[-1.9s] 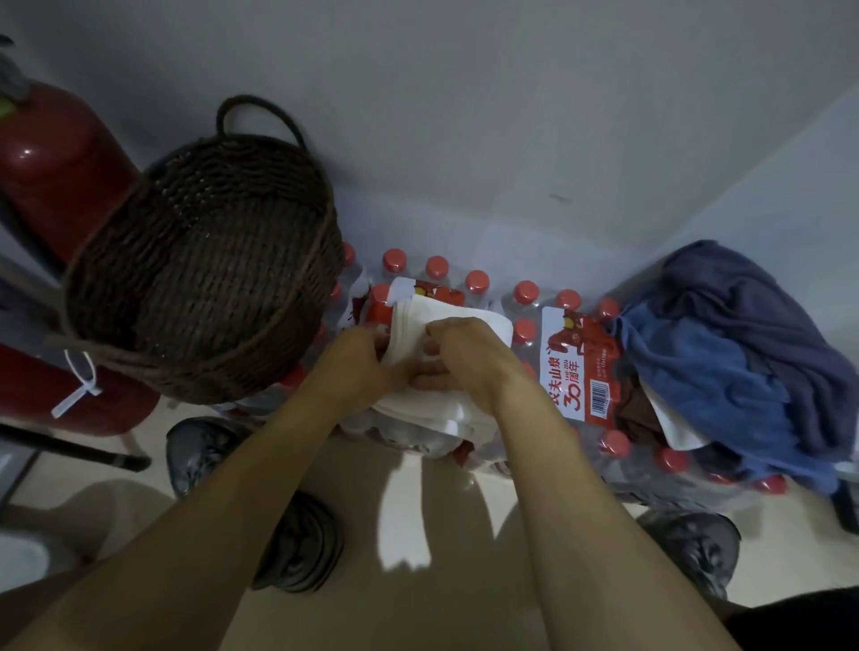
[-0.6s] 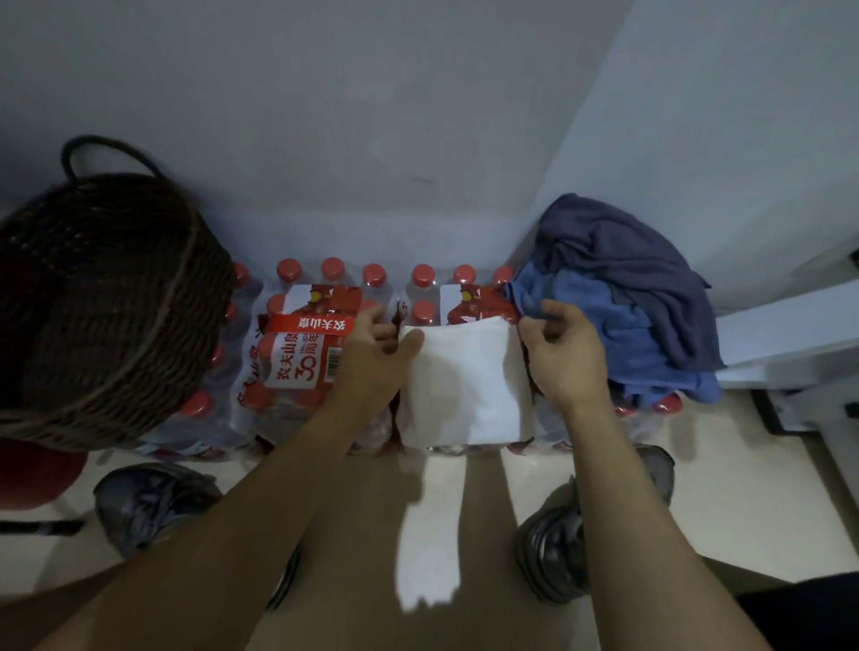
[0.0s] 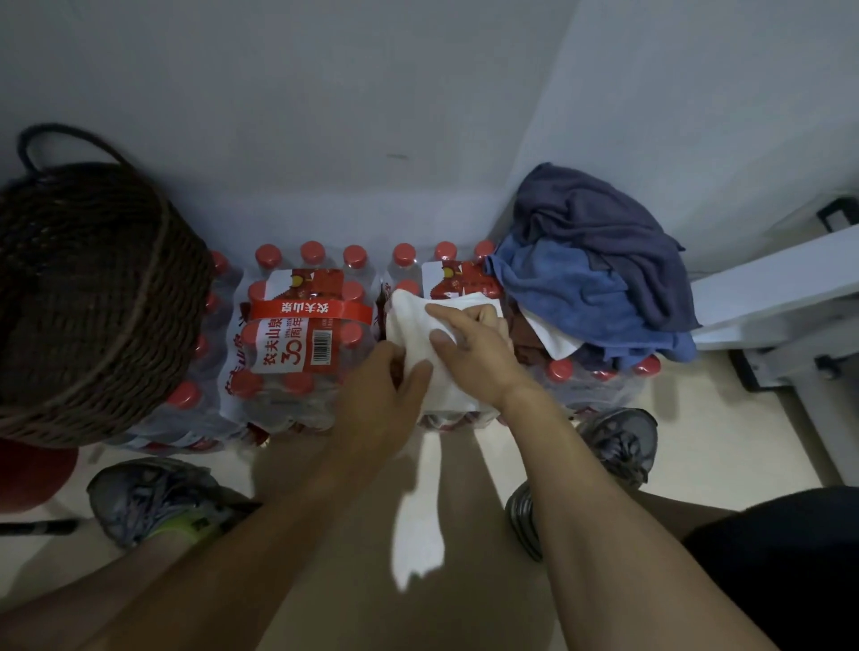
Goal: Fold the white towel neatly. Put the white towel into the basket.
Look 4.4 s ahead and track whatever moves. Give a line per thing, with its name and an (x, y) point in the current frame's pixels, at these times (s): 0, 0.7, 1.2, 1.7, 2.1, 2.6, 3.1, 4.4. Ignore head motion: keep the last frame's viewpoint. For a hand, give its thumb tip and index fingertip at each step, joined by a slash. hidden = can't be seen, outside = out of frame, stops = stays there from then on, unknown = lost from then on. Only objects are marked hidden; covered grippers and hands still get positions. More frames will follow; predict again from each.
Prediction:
white towel: (440, 352) (441, 355) (444, 347) (438, 344) (442, 349) (444, 361) (448, 367) (6, 270)
left hand: (428, 358)/(413, 362) (445, 412)/(435, 369) (426, 386)/(421, 358) (414, 332)/(392, 308) (414, 324)/(385, 320) (408, 327)/(386, 322) (417, 332)/(398, 337) outside
right hand: (431, 330)/(426, 304) (454, 309)/(439, 308) (467, 426)/(467, 360) (471, 351)/(473, 334) (485, 326)/(492, 336) (489, 335)/(494, 367) (489, 345)/(505, 371) (23, 269)/(53, 246)

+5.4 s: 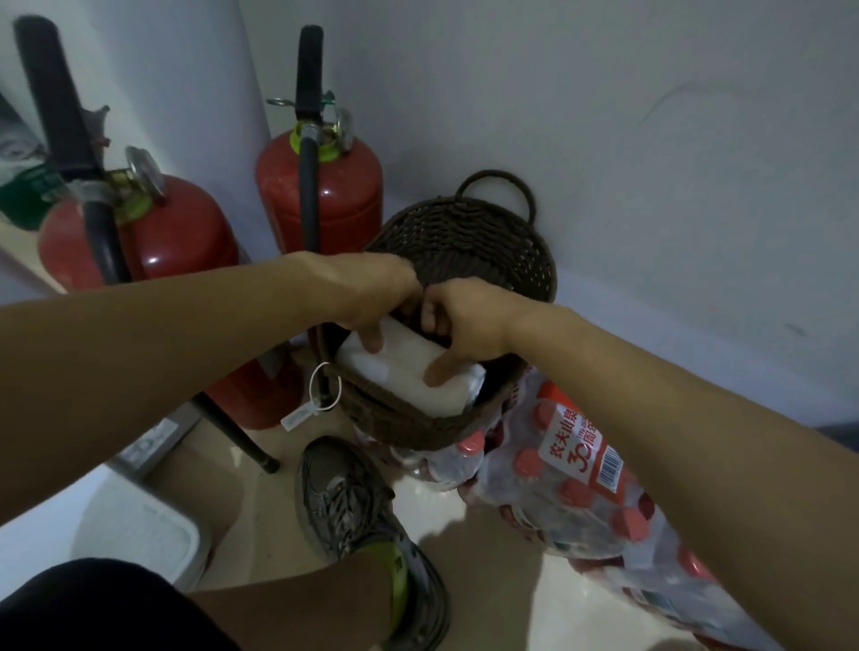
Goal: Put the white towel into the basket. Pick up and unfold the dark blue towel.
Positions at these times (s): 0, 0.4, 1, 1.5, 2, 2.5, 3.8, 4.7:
white towel: (409, 366) (407, 375) (436, 387) stops
dark blue towel: (843, 435) (843, 435) (843, 435) (843, 435) outside (815, 397) (667, 373) (728, 467)
left hand: (380, 347)/(405, 320) (363, 356)/(395, 328) (585, 353)/(562, 343) outside outside outside outside outside
right hand: (421, 385)/(430, 336) (446, 417)/(435, 354) (737, 426)/(744, 415) outside outside outside outside outside

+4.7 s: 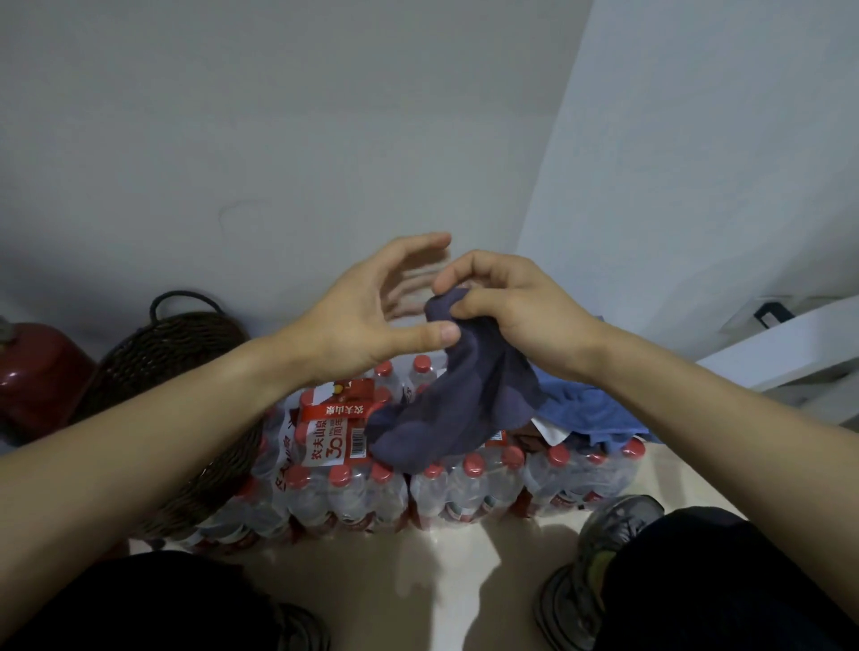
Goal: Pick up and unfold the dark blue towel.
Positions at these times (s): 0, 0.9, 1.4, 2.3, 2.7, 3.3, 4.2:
dark blue towel: (460, 389) (430, 387) (443, 397) (425, 497) (400, 462) (403, 452) (401, 451)
left hand: (454, 337)/(451, 256) (446, 363)/(446, 347) (410, 354)/(428, 368) (359, 453)/(371, 439) (344, 426)/(337, 411) (333, 374)/(320, 363) (325, 474)/(299, 475)
right hand: (453, 310)/(436, 295) (501, 376)/(496, 376) (509, 433)/(494, 408) (485, 478)/(472, 470) (453, 418)/(453, 402) (459, 365)/(462, 364) (466, 455)/(494, 446)

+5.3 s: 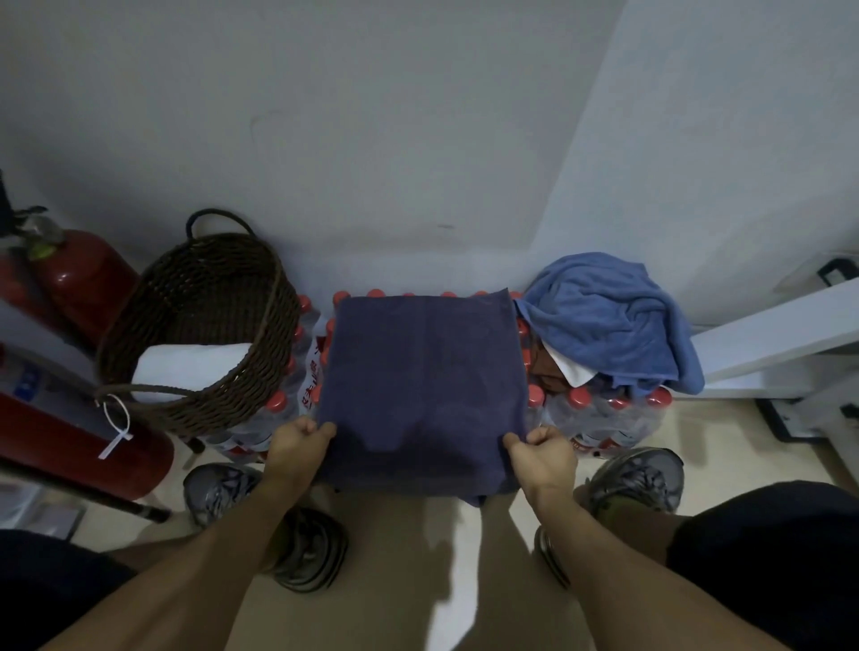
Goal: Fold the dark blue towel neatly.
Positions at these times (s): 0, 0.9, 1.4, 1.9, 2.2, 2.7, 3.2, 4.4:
dark blue towel: (423, 393) (423, 375) (423, 370) (423, 374) (427, 379) (436, 367) (441, 376) (430, 360)
left hand: (329, 428)/(318, 442) (356, 374)/(341, 334) (361, 462)/(352, 459) (353, 435)/(357, 443) (371, 384)/(369, 401) (407, 368)/(383, 342) (410, 327)/(410, 302) (332, 309)/(324, 324)
right hand: (509, 438)/(524, 443) (489, 366)/(500, 343) (400, 404)/(413, 387) (398, 399)/(413, 386) (385, 434)/(403, 411) (414, 335)/(425, 327) (416, 316)/(415, 315) (518, 393)/(515, 381)

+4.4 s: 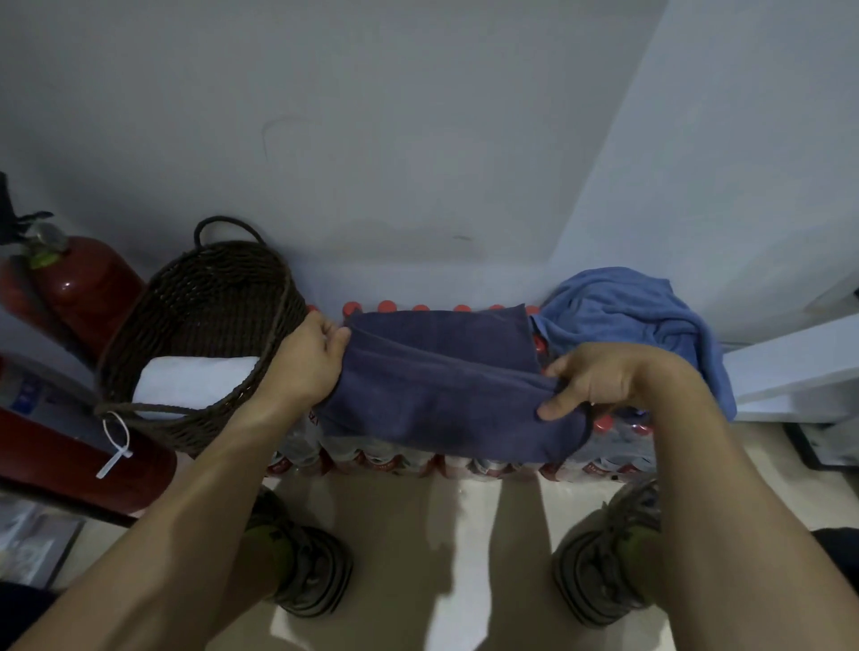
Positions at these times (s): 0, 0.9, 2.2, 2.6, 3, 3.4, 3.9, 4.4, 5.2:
dark blue towel: (446, 383) (438, 378) (448, 363) (455, 361) (446, 359) (435, 367) (433, 390) (427, 393) (432, 382)
left hand: (343, 325)/(334, 340) (364, 317)/(362, 305) (352, 291)/(360, 275) (349, 293)/(360, 287) (352, 284)/(362, 288) (344, 286)/(354, 289) (346, 331)/(346, 344) (349, 317)/(339, 326) (361, 304)/(339, 300)
right hand: (540, 422)/(536, 407) (506, 320)/(511, 315) (544, 312)/(541, 297) (546, 291)/(566, 314) (540, 291)/(554, 322) (517, 329)/(525, 337) (534, 345)/(519, 355) (515, 328)/(515, 346) (506, 294)/(515, 282)

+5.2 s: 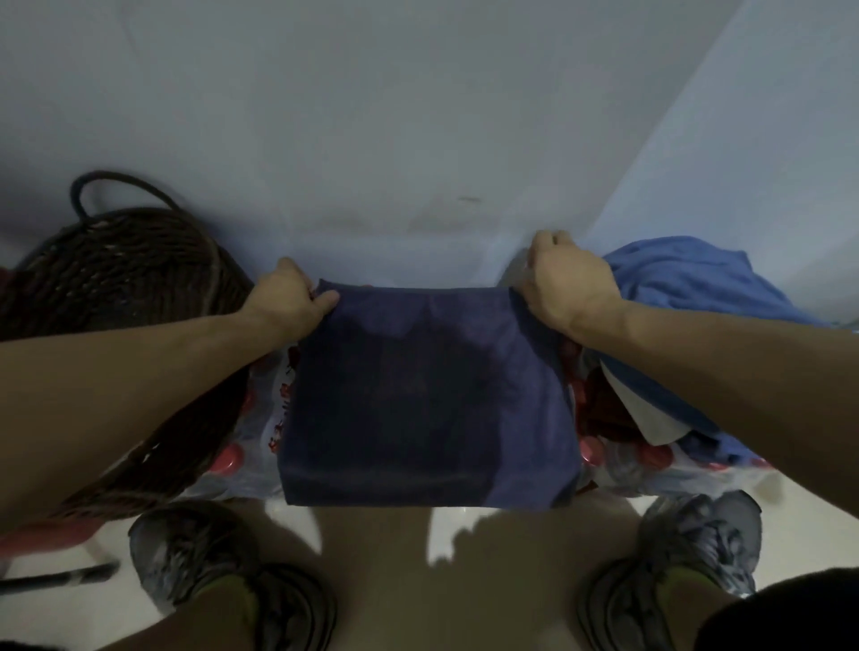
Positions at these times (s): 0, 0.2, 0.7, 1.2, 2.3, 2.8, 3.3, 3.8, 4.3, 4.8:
dark blue towel: (429, 396) (429, 407) (416, 402) (411, 409) (422, 402) (429, 421) (413, 432) (402, 420) (437, 390) (438, 389)
left hand: (332, 292)/(302, 287) (328, 334)/(310, 328) (311, 465)/(268, 459) (279, 511)/(293, 511) (402, 423)/(395, 376) (409, 425)/(398, 381) (552, 481)/(538, 451) (509, 429)/(506, 427) (369, 439)/(372, 437) (301, 418)/(305, 398)
right hand: (530, 276)/(541, 259) (425, 311)/(423, 304) (331, 351)/(328, 314) (327, 345)/(322, 306) (520, 486)/(542, 510) (546, 537)/(576, 528) (555, 440)/(554, 436) (525, 422)/(520, 412) (598, 364)/(600, 386) (614, 382)/(609, 400)

